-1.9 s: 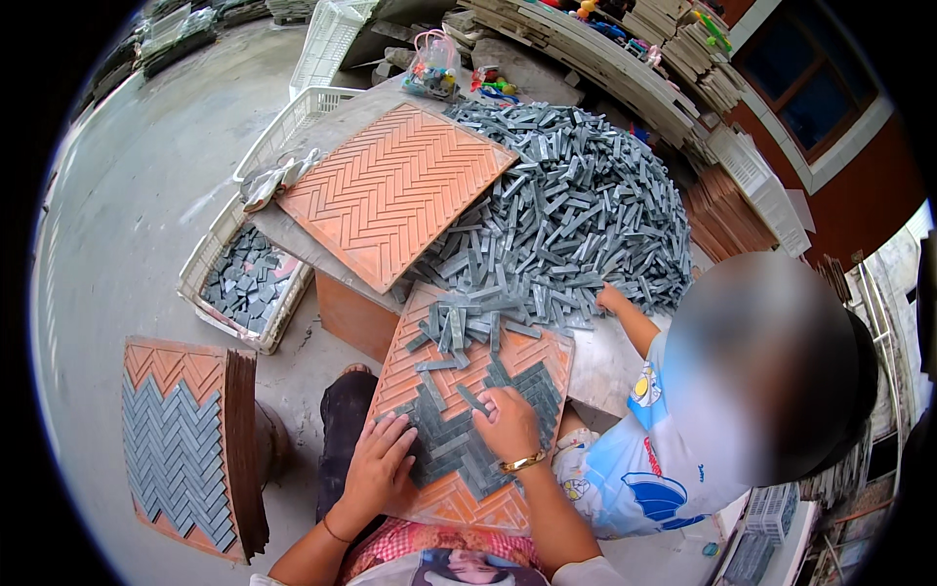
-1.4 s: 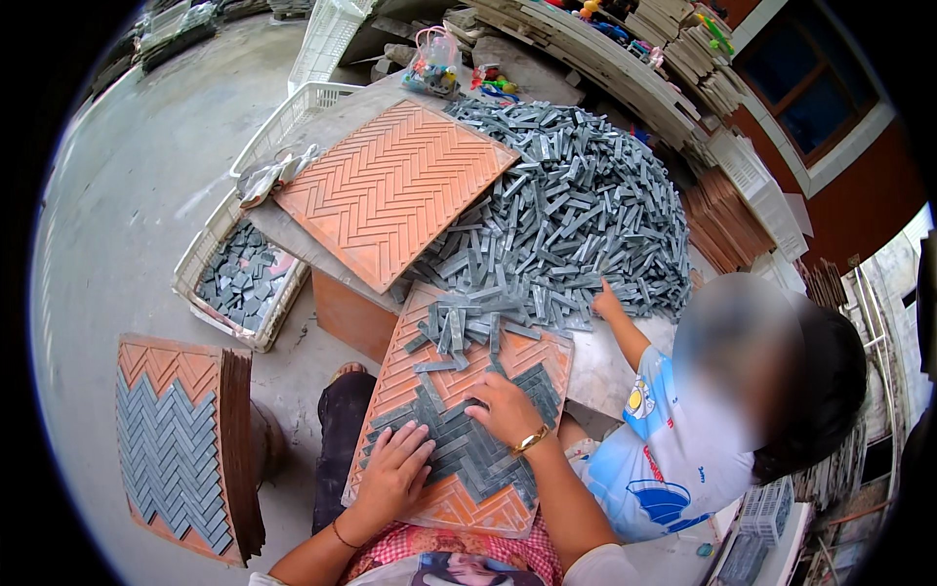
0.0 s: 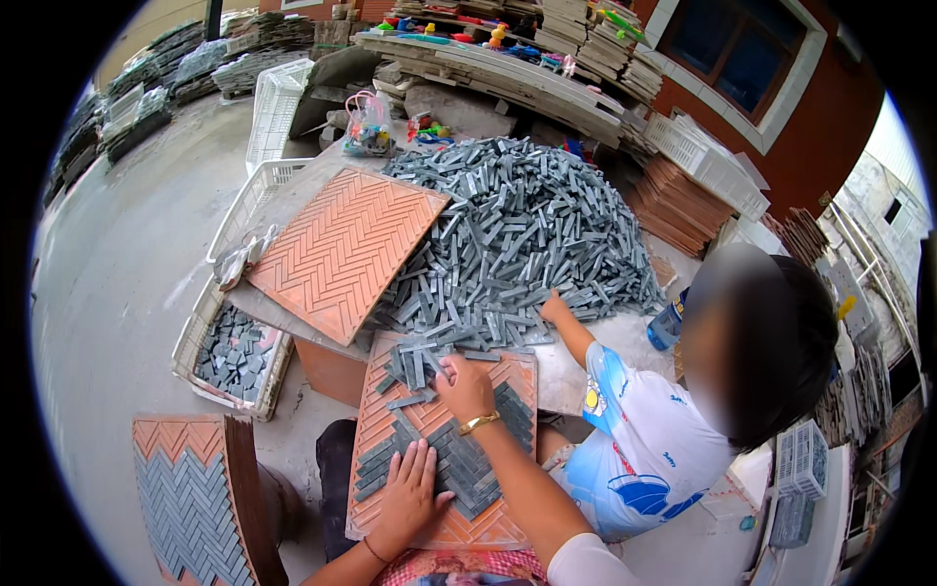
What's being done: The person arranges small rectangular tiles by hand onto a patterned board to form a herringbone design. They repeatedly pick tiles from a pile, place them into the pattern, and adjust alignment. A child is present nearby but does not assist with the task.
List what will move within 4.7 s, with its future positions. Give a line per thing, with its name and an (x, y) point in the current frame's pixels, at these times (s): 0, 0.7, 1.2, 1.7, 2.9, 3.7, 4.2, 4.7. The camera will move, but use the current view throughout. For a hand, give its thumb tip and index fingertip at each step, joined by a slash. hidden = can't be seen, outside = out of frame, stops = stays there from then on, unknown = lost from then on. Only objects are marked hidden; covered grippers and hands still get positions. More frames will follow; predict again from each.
gray rectangular tile: (438, 368) (438, 429) (435, 427) hidden hidden hidden hidden hidden
gray rectangular tile: hidden hidden hidden hidden (447, 393) (435, 428) hidden hidden
left hand: (450, 496)/(429, 451) (443, 515)/(429, 474) (442, 514)/(429, 475) (409, 496)/(392, 460) (416, 502)/(412, 475) (413, 502)/(411, 481) (439, 464)/(431, 430) (452, 475)/(433, 434)
right hand: (435, 376)/(440, 362) (452, 423)/(446, 414) (447, 421)/(441, 414) (480, 394)/(479, 382) (454, 403)/(451, 383) (450, 424)/(441, 414) (462, 404)/(461, 395) (442, 425)/(443, 419)

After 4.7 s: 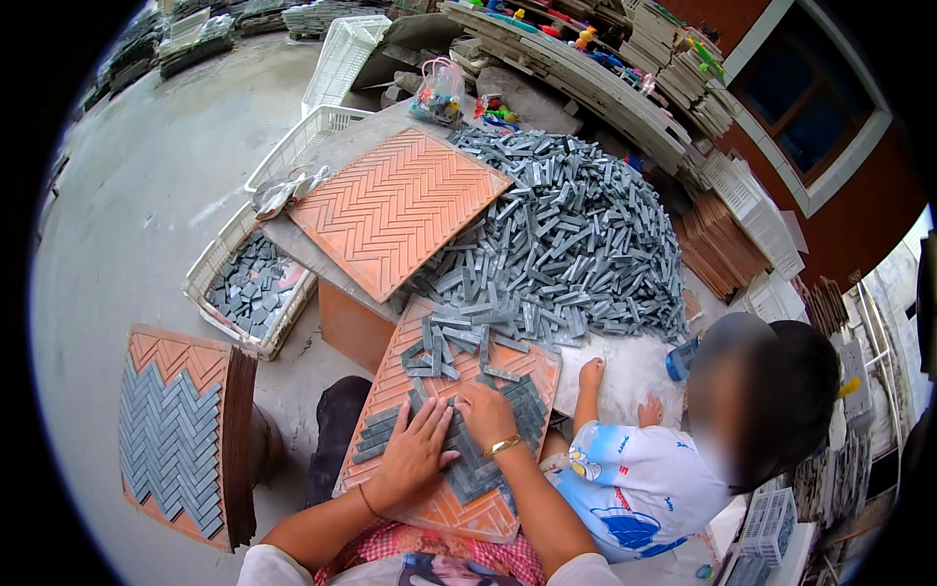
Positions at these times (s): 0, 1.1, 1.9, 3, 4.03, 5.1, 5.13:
gray rectangular tile: hidden (429, 375) (424, 373) (400, 403) hidden hidden hidden
left hand: (456, 454)/(448, 408) (392, 438)/(384, 402) (352, 432)/(354, 415) (386, 409)/(384, 406) (382, 416)/(382, 403) (387, 406)/(384, 398) (388, 405)/(386, 397)
right hand: (459, 402)/(461, 395) (479, 327)/(478, 303) (446, 379)/(445, 368) (411, 398)/(409, 391) (434, 379)/(427, 366) (451, 353)/(448, 339) (450, 354)/(448, 340)

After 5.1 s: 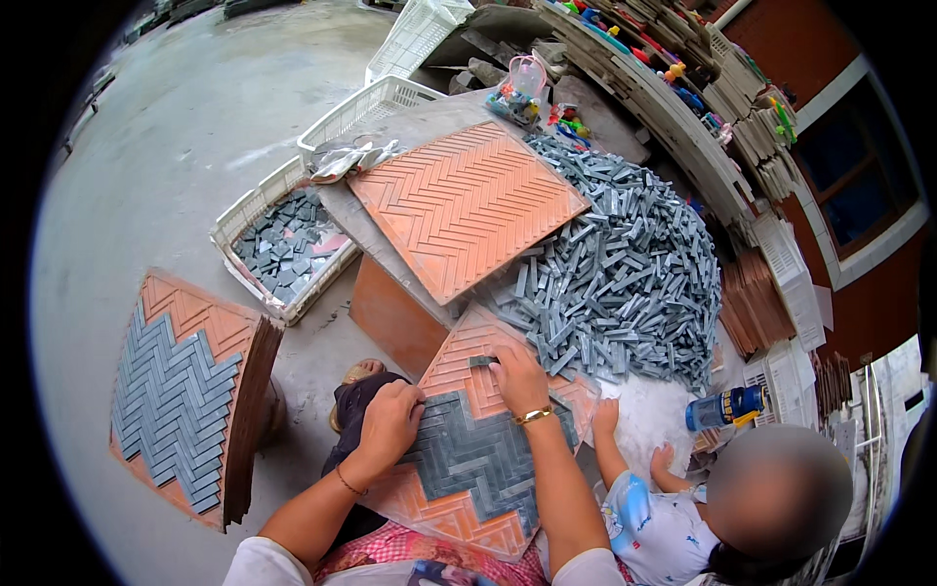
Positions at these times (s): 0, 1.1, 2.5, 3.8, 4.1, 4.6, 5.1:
gray rectangular tile: (482, 360) (442, 390) hidden hidden hidden hidden hidden
gray rectangular tile: (522, 363) (522, 363) (522, 363) (500, 357) (446, 378) (447, 377) hidden
left hand: (419, 409)/(419, 400) (429, 431)/(425, 394) (442, 423)/(439, 372) (478, 448)/(472, 397) (480, 447)/(472, 397) (483, 446)/(476, 398) (437, 388)/(438, 373)
right hand: (491, 367)/(493, 353) (456, 390)/(456, 380) (498, 398)/(502, 384) (502, 367)/(504, 355) (459, 377)/(457, 366) (471, 376)/(474, 373) (496, 368)/(498, 361)

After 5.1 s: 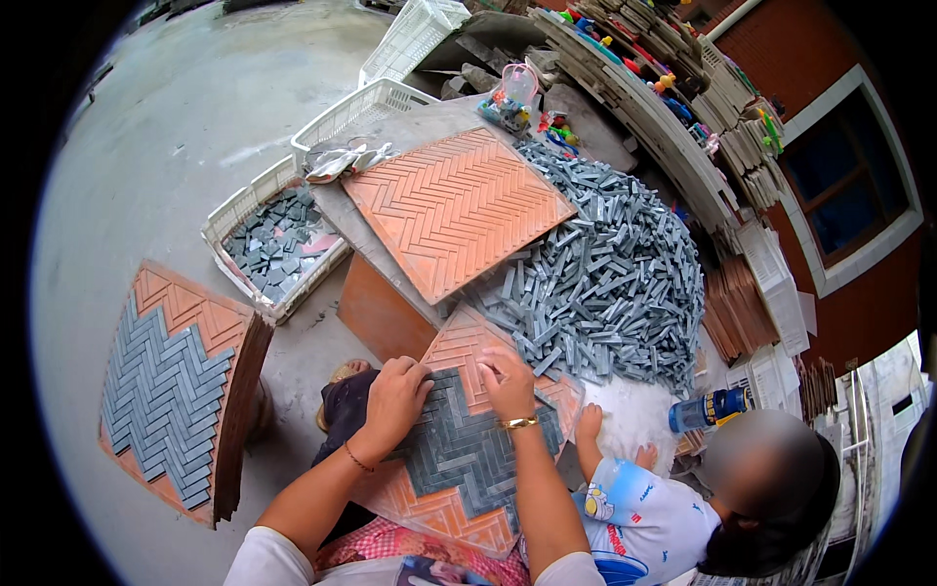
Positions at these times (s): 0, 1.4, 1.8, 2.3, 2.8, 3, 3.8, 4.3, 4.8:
gray rectangular tile: hidden hidden (548, 335) (455, 350) (452, 351) (452, 351) hidden hidden hidden
gray rectangular tile: hidden hidden hidden hidden hidden (539, 343) (463, 362) (451, 375) hidden
left hand: (427, 385)/(427, 371) (453, 409)/(446, 364) (452, 407)/(444, 362) (451, 407)/(443, 361) (449, 406)/(443, 361) (448, 403)/(441, 358) (450, 393)/(449, 349) (450, 393)/(449, 351) (460, 399)/(458, 359)
right hand: (484, 368)/(486, 361) (512, 342)/(515, 338) (530, 336)/(554, 337) (472, 352)/(468, 341) (502, 337)/(506, 331) (526, 345)/(537, 345) (464, 376)/(471, 372) (461, 385)/(463, 375) (529, 331)/(542, 330)

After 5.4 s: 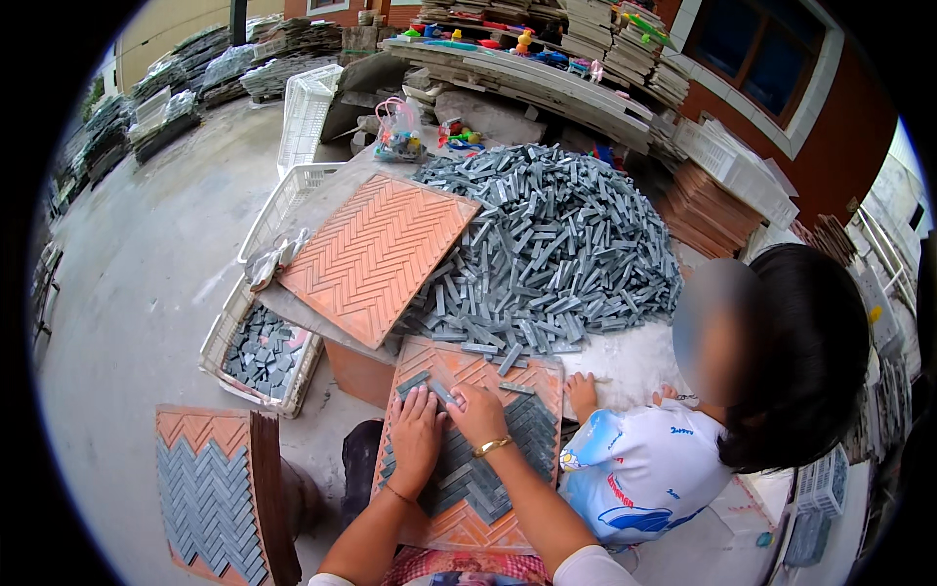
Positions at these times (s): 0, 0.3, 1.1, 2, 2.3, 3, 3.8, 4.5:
gray rectangular tile: (517, 388) (517, 388) hidden (469, 386) (468, 411) (462, 414) hidden hidden
left hand: (442, 418)/(431, 394) (445, 418)/(432, 393) (449, 422)/(435, 391) (452, 422)/(441, 387) (448, 421)/(440, 388) (445, 425)/(444, 392) (459, 453)/(456, 420) (500, 462)/(491, 421)
right hand: (448, 404)/(454, 393) (449, 398)/(450, 388) (465, 376)/(467, 369) (477, 395)/(480, 385) (478, 407)/(476, 397) (470, 404)/(472, 399) (490, 397)/(495, 395) (520, 360)/(529, 356)

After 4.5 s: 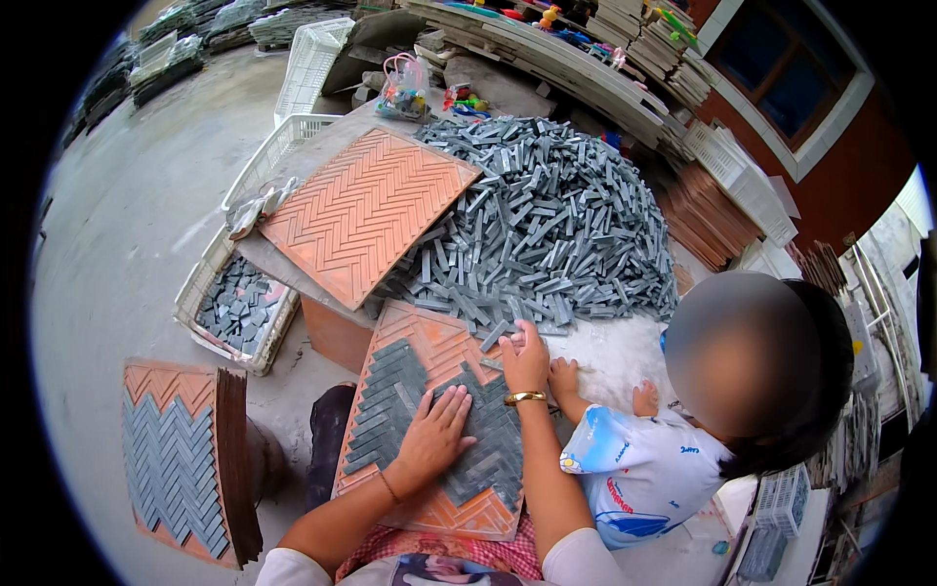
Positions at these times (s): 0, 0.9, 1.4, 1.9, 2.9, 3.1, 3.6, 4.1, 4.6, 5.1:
gray rectangular tile: (517, 334) (448, 376) (456, 373) hidden hidden hidden hidden hidden hidden hidden
gray rectangular tile: (492, 365) (492, 365) (492, 365) (495, 357) (448, 368) hidden hidden hidden hidden hidden
right hand: (505, 337)/(514, 334) (463, 370)/(461, 359) (510, 357)/(513, 348) (506, 368)/(506, 352) (462, 362)/(459, 348) (501, 358)/(502, 349) (516, 443)/(517, 440) (519, 450)/(521, 444) (500, 424)/(501, 417) (465, 315)/(463, 286)

